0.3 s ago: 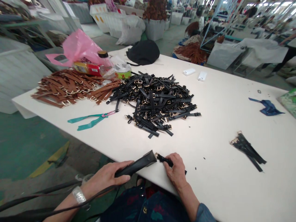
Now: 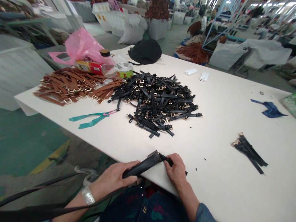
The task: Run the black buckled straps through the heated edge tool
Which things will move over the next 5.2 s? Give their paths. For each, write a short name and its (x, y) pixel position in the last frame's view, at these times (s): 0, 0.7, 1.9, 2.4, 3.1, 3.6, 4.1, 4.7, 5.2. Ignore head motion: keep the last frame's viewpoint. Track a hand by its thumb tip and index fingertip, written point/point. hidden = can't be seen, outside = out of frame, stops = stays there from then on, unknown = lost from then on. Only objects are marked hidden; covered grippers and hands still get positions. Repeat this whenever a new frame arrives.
black corded handheld edge tool: (143, 166) (149, 159) (146, 163) (148, 165) (146, 163) (154, 162) (150, 167) (145, 161) (154, 164)
left hand: (136, 177)/(140, 162) (145, 169)/(148, 157) (139, 173)/(144, 162) (139, 174)/(144, 162) (137, 172)/(145, 162) (142, 172)/(151, 161) (139, 178)/(147, 164) (138, 173)/(142, 162) (147, 174)/(152, 161)
right hand: (167, 162)/(167, 160) (168, 162)/(167, 160) (168, 165)/(166, 160) (169, 167)/(166, 160) stops

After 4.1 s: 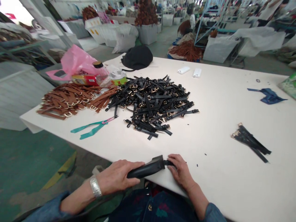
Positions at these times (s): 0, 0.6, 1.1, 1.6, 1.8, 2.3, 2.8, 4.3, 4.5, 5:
black corded handheld edge tool: (148, 168) (143, 163) (153, 164) (143, 167) (149, 163) (140, 165) (145, 170) (153, 162) (148, 161) (153, 160)
left hand: (138, 180)/(145, 165) (136, 175)/(141, 164) (146, 176)/(150, 162) (137, 179)/(143, 168) (143, 174)/(149, 163) (133, 179)/(141, 164) (137, 183)/(143, 168) (148, 170)/(151, 163) (142, 171)/(147, 163) (147, 170)/(151, 162)
right hand: (170, 166)/(166, 160) (171, 166)/(166, 159) (171, 166)/(166, 159) (170, 166)/(167, 159) (170, 166)/(167, 160) (171, 164)/(168, 163) (171, 168)/(168, 167) (172, 168)/(171, 164) stops

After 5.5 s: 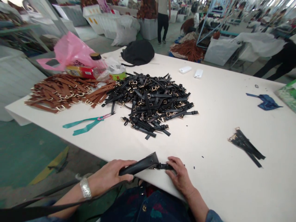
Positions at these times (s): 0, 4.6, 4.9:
black corded handheld edge tool: (141, 165) (121, 156) (124, 158)
black strap with gold buckle: hidden (166, 151) (166, 157)
black strap with gold buckle: hidden (167, 132) (175, 143)
left hand: (134, 178)/(139, 168) (112, 170)/(119, 156) (116, 171)/(125, 157)
right hand: (169, 170)/(166, 163) (165, 144)/(161, 136) (164, 158)/(160, 149)

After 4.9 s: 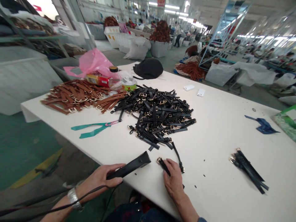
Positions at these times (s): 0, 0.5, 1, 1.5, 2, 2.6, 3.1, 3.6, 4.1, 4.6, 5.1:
black corded handheld edge tool: (131, 167) (137, 158) (136, 165) (140, 166) (140, 166) (138, 166) (135, 170) (128, 168) (140, 174) (139, 174) (138, 178)
black strap with gold buckle: (168, 171) (164, 163) (166, 166) (166, 170) (167, 172) (164, 171) (165, 174) (163, 178) (166, 181) stops
left hand: (124, 179)/(131, 166) (126, 165)/(127, 161) (130, 175)/(134, 166) (133, 177)/(137, 169) (134, 178)/(137, 173) (132, 176)/(136, 173) (130, 182)/(134, 172) (120, 182)/(128, 168) (133, 188)/(137, 175) (133, 186)/(137, 176) (130, 191)/(135, 180)
right hand: (167, 172)/(164, 161) (159, 162)/(158, 156) (158, 164)/(157, 160) (159, 166)/(157, 161) (160, 167)/(159, 161) (162, 170)/(161, 166) (161, 171)/(160, 165) (159, 175)/(157, 167) (161, 176)/(159, 168) (161, 174)/(158, 174) (163, 172)/(160, 174)

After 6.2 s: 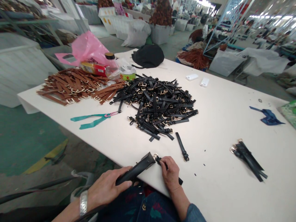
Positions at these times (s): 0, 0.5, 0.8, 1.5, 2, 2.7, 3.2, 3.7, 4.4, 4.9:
black corded handheld edge tool: (137, 170) (137, 173) (140, 170) (139, 170) (143, 165) (149, 159) (149, 159) (144, 168) (149, 164) (153, 165)
right hand: (163, 161)/(161, 164) (163, 161)/(160, 164) (163, 161)/(161, 164) (163, 161)/(161, 163) (163, 162)/(161, 164) (163, 162)/(161, 165) (164, 161)/(162, 164) (167, 159)/(165, 162) (165, 168)/(167, 162) (165, 166)/(166, 164)

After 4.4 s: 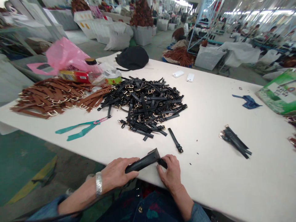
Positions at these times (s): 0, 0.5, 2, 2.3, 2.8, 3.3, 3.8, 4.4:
black corded handheld edge tool: (144, 162) (148, 163) (140, 165) (148, 162) (147, 162) (150, 160) (151, 158) (152, 157)
left hand: (136, 173)/(140, 161) (140, 174)/(142, 161) (129, 176)/(134, 162) (137, 172)/(142, 159) (139, 170)/(143, 162) (141, 168)/(144, 164) (142, 166)/(142, 164) (145, 164)/(144, 162)

